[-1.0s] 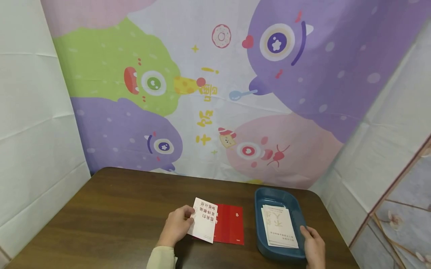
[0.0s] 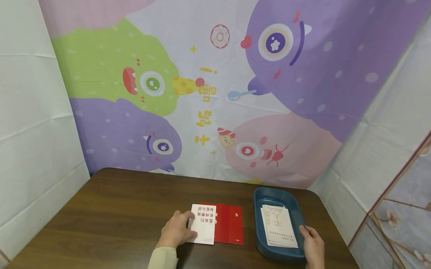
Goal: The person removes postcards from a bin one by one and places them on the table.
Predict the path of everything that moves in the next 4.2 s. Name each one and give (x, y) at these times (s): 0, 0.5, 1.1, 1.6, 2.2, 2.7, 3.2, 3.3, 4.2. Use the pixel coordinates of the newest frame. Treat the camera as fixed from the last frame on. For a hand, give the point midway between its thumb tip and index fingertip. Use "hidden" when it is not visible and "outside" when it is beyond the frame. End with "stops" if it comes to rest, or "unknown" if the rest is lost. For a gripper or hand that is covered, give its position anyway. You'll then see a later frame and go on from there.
left hand: (194, 221) (192, 220) (194, 218) (195, 219) (195, 219) (195, 219) (195, 217) (195, 216) (285, 230)

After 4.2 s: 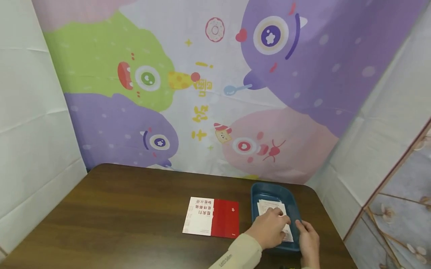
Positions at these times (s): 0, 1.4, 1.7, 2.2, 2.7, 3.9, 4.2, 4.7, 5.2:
white postcard with large gold characters: (277, 217) (282, 209) (278, 202) (229, 191) (194, 193) (193, 214) stops
left hand: (280, 224) (270, 210) (266, 205) (217, 188) (181, 187) (184, 202) (183, 203) (186, 206) (185, 209)

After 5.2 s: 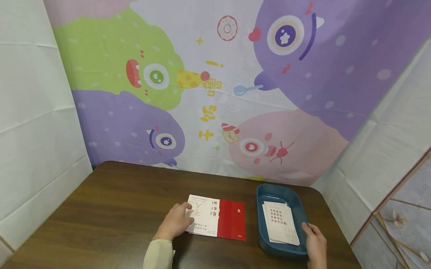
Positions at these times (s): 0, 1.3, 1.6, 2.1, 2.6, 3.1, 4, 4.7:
white postcard with large gold characters: (198, 214) (198, 215) (198, 215) (199, 215) (200, 216) (201, 216) (203, 222) (203, 222)
left hand: (192, 209) (186, 213) (186, 213) (186, 212) (186, 212) (192, 208) (279, 228) (279, 225)

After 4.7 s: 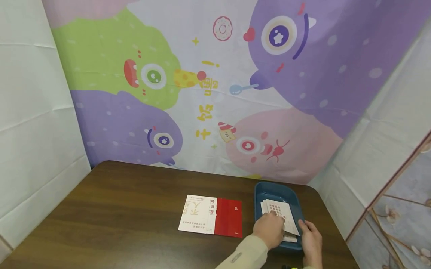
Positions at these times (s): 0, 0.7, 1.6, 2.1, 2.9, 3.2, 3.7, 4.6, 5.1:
white postcard with small red text and faint lettering: (282, 217) (288, 207) (204, 192) (184, 207) (189, 210) stops
left hand: (276, 222) (276, 208) (190, 187) (171, 199) (178, 200) (179, 201) (179, 204) (179, 207) (178, 209)

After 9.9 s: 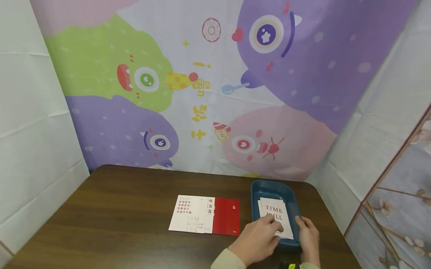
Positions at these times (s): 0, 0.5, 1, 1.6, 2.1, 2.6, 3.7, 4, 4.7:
white TIME WILL TELL postcard: (276, 218) (276, 218) (276, 218) (277, 219) (279, 218) (282, 216) (237, 196) (206, 196) (183, 198)
left hand: (276, 229) (273, 222) (269, 215) (270, 217) (271, 213) (272, 207) (226, 195) (197, 195) (173, 190)

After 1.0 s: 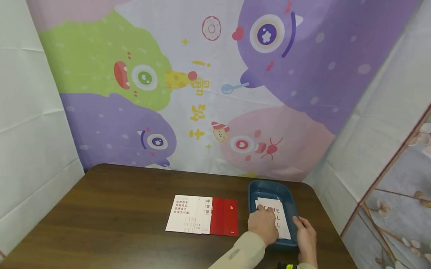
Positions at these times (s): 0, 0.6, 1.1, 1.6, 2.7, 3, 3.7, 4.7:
white TIME WILL TELL postcard: (273, 218) (275, 219) (277, 218) (280, 217) (236, 197) (205, 196) (181, 198) (176, 212)
left hand: (267, 216) (267, 217) (269, 214) (270, 207) (225, 196) (196, 195) (170, 190) (169, 200)

